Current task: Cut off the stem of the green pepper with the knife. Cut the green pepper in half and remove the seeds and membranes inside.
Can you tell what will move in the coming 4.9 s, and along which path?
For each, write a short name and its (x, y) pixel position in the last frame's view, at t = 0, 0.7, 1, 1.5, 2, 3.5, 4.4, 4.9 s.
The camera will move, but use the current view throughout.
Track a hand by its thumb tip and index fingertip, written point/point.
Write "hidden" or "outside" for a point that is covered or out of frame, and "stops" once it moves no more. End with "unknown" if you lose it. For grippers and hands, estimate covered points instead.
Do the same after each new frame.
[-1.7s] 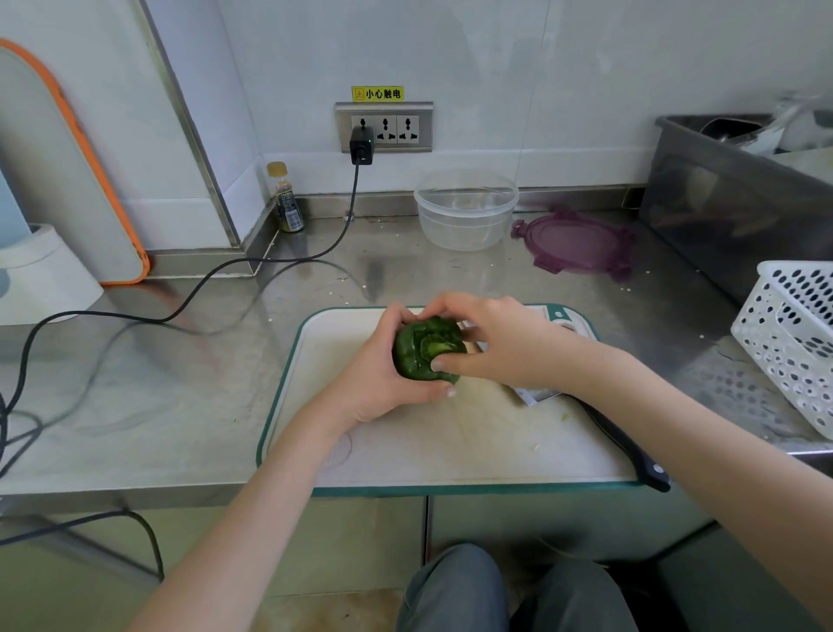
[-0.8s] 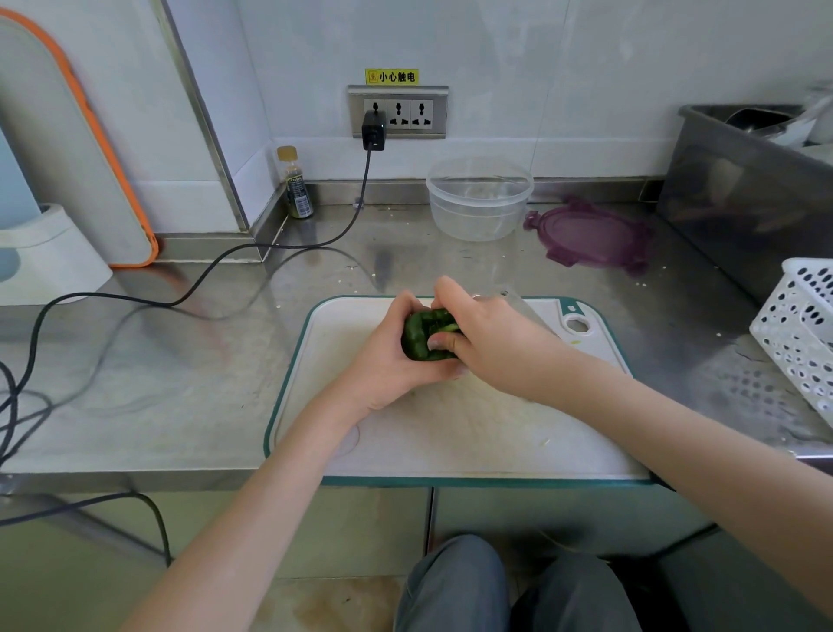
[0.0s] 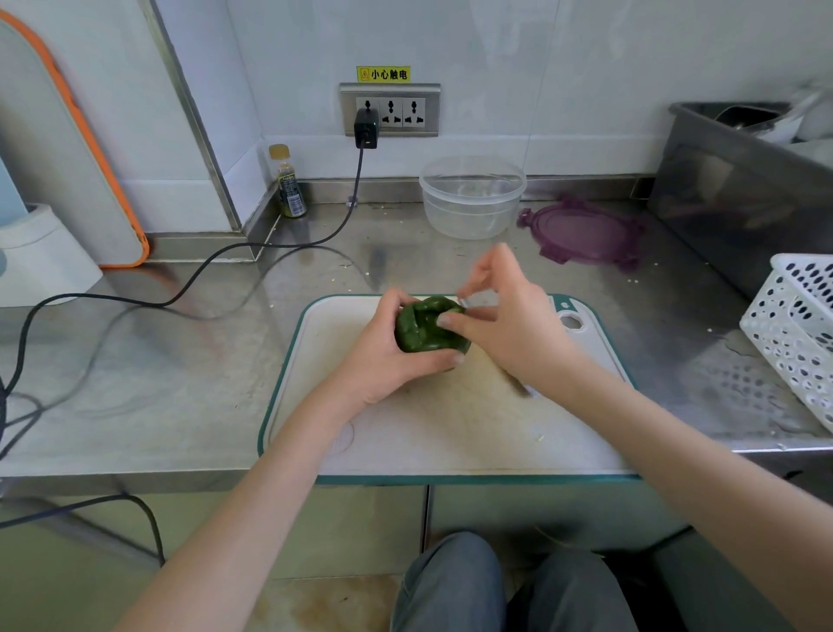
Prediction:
green bell pepper: (431, 326) (423, 336) (427, 329) (424, 325) (427, 325) (422, 312) (443, 321) (448, 332)
green pepper stem with core: hidden hidden hidden hidden hidden (472, 255) (447, 263) (447, 263)
cleaver with black handle: (526, 384) (526, 384) (526, 384) (526, 384) (526, 384) (526, 384) (526, 384) (550, 360)
left hand: (463, 361)/(425, 314) (458, 371)/(461, 304) (469, 363)/(454, 300) (463, 362)/(445, 306) (455, 362)/(435, 303) (454, 349)/(422, 274) (470, 358)/(443, 306) (460, 372)/(451, 300)
right hand: (437, 314)/(470, 283) (427, 330)/(447, 344) (443, 306)/(454, 321) (437, 304)/(450, 325) (441, 306)/(460, 320) (494, 244)/(492, 260) (522, 303)/(532, 286) (548, 396)/(566, 350)

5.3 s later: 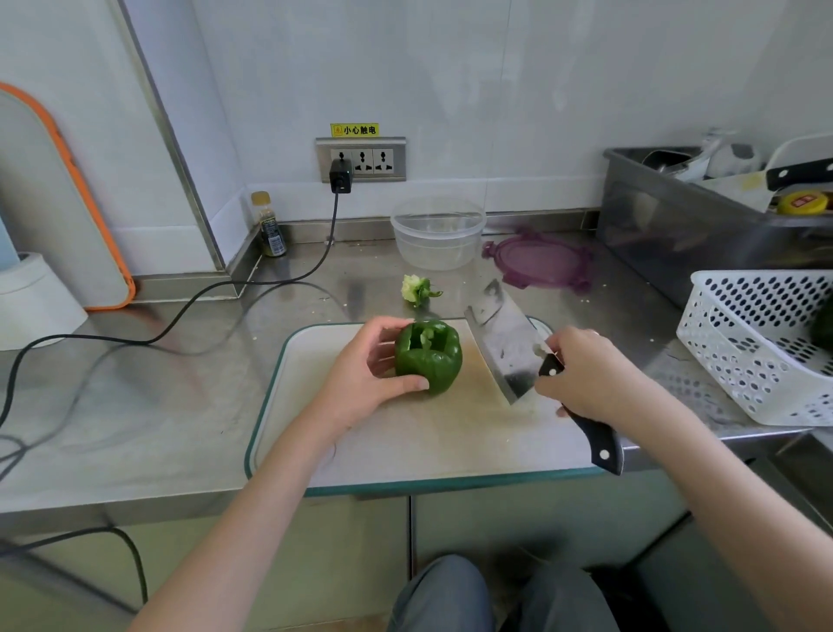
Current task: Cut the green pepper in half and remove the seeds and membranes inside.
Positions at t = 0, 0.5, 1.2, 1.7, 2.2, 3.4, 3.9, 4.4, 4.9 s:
green bell pepper: (428, 356) (430, 355) (427, 355) (424, 361) (416, 357) (396, 386) (407, 345) (378, 311) (361, 317)
cleaver with black handle: (534, 365) (496, 320) (463, 336) (446, 369) (444, 359) (551, 374) (548, 376) stops
left hand: (428, 385)/(416, 326) (420, 376)/(411, 333) (419, 375)/(414, 333) (420, 375)/(420, 337) (420, 364)/(405, 341) (420, 426)/(403, 359) (433, 378)/(407, 317) (395, 307)/(387, 284) (372, 297)/(383, 290)
right hand: (545, 377)/(547, 360) (500, 314)/(518, 323) (471, 331)/(485, 345) (455, 362)/(465, 377) (452, 351)/(457, 364) (558, 355)/(573, 393) (506, 331)/(518, 343) (390, 309)/(400, 290) (374, 305)/(375, 297)

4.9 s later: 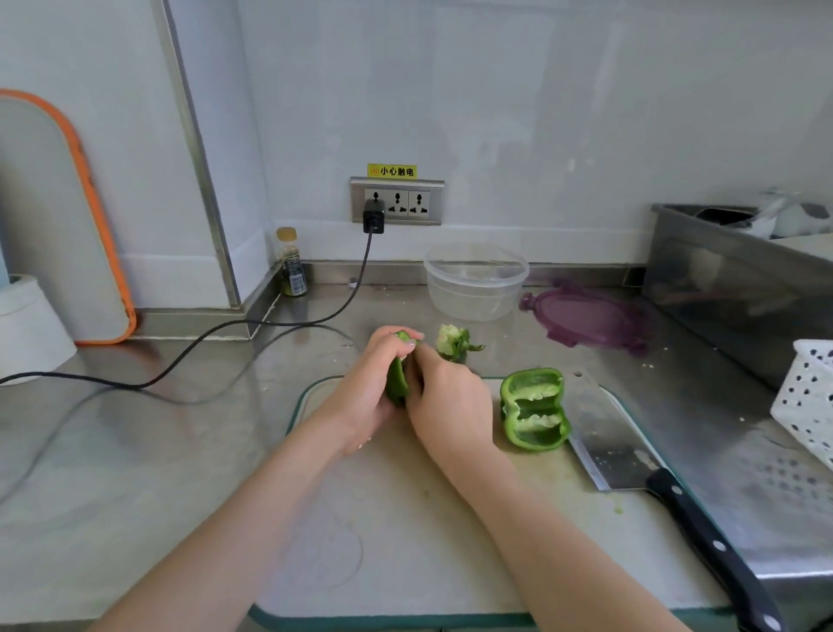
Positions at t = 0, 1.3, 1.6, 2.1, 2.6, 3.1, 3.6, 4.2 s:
green bell pepper: (398, 371) (372, 355) (376, 345) (375, 349) (374, 359) (385, 353) (376, 355) (378, 353)
left hand: (414, 348)/(426, 340) (373, 339)/(402, 325) (365, 339)/(389, 308) (364, 344)/(390, 322) (367, 348)/(389, 331) (378, 336)/(390, 326) (381, 335)/(393, 328) (364, 319)/(398, 315)
right hand: (412, 357)/(411, 347) (397, 367)/(408, 375) (459, 311)/(455, 330) (373, 329)/(411, 333) (378, 338)/(402, 350) (415, 316)/(433, 325) (390, 329)/(396, 332) (402, 306)/(399, 298)

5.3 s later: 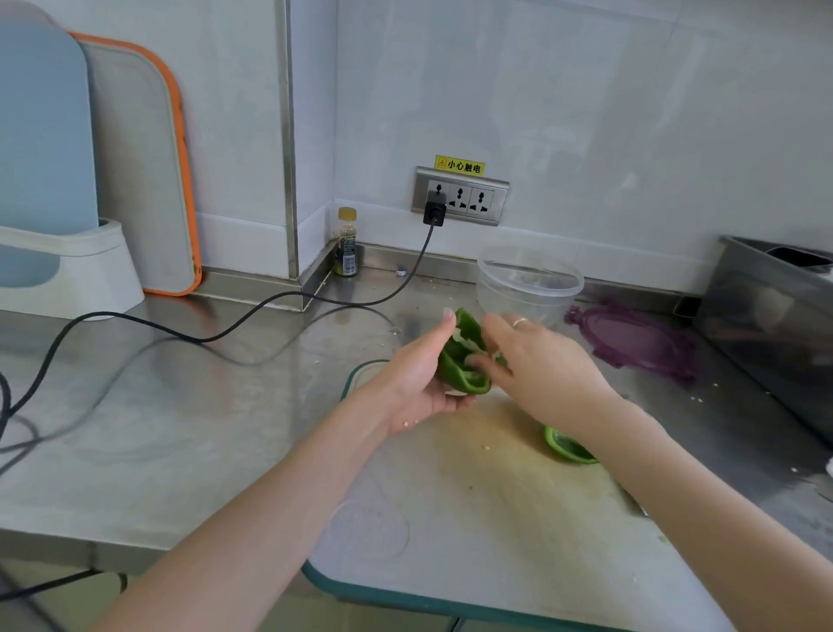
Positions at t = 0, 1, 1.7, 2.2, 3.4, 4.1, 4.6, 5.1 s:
green bell pepper: (462, 354) (446, 347) (455, 362) (450, 375) (464, 348) (462, 390) (467, 366) (458, 320)
left hand: (454, 312)/(482, 341) (425, 308)/(460, 331) (444, 307)/(480, 340) (442, 320)/(476, 345) (451, 307)/(479, 321) (462, 356)/(465, 351) (455, 329)/(441, 337) (449, 276)/(465, 297)
right hand: (468, 346)/(488, 339) (484, 310)/(492, 321) (444, 321)/(458, 317) (454, 355)/(449, 352) (479, 334)/(501, 343) (536, 334)/(516, 333) (466, 369)/(465, 343) (499, 338)/(451, 288)

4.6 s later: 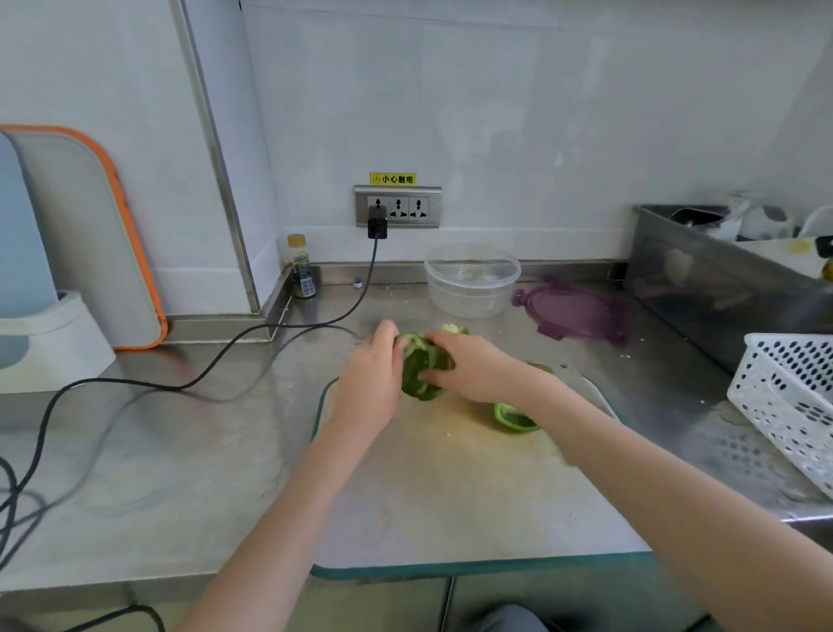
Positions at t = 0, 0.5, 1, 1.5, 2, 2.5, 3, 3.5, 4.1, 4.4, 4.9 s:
green bell pepper: (423, 366) (411, 326) (392, 328) (397, 326) (405, 347) (419, 389) (409, 389) stops
green bell pepper half: (519, 410) (519, 410) (519, 410) (519, 410) (519, 410) (527, 399) (525, 384) (517, 403) (513, 403) (518, 389) (517, 387)
left hand: (405, 338)/(395, 346) (397, 288)/(414, 304) (367, 300)/(376, 317) (369, 305)/(384, 325) (402, 301)/(413, 331) (411, 354)/(413, 345) (490, 359)/(507, 370) (494, 364)/(503, 383) (482, 371)/(495, 384) (483, 368)/(488, 363) (473, 370)/(492, 386)
right hand: (421, 370)/(419, 347) (448, 336)/(397, 302) (401, 317)/(399, 274) (402, 302)/(407, 260) (415, 356)/(430, 351) (503, 378)/(497, 370) (537, 346)/(547, 350) (506, 379)/(498, 365) (514, 386)/(498, 385) (496, 389)/(510, 389) (489, 386)/(489, 382)

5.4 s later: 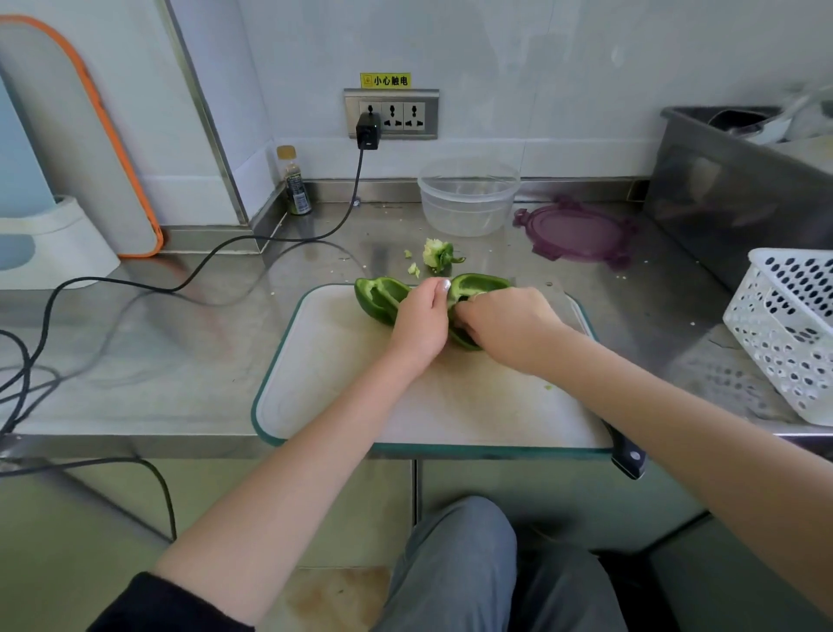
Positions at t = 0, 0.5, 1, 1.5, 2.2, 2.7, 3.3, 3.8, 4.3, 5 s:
green bell pepper half: (475, 306) (473, 307) (462, 291) (465, 307) (462, 310) (461, 306) (466, 309) (464, 280) stops
left hand: (441, 279)/(452, 304) (456, 283)/(445, 309) (441, 264)/(441, 299) (439, 266)/(449, 297) (438, 274)/(448, 298) (438, 269)/(448, 295) (451, 279)/(456, 275) (443, 272)/(441, 252) (443, 270)/(449, 262) (454, 272)/(456, 274)
right hand: (470, 309)/(464, 315) (475, 321)/(458, 303) (510, 265)/(496, 254) (474, 296)/(478, 282) (482, 283)/(469, 292) (467, 273)/(468, 288) (494, 306)/(478, 299) (505, 257)/(477, 240) (478, 268)/(484, 264) (472, 261)/(499, 267)

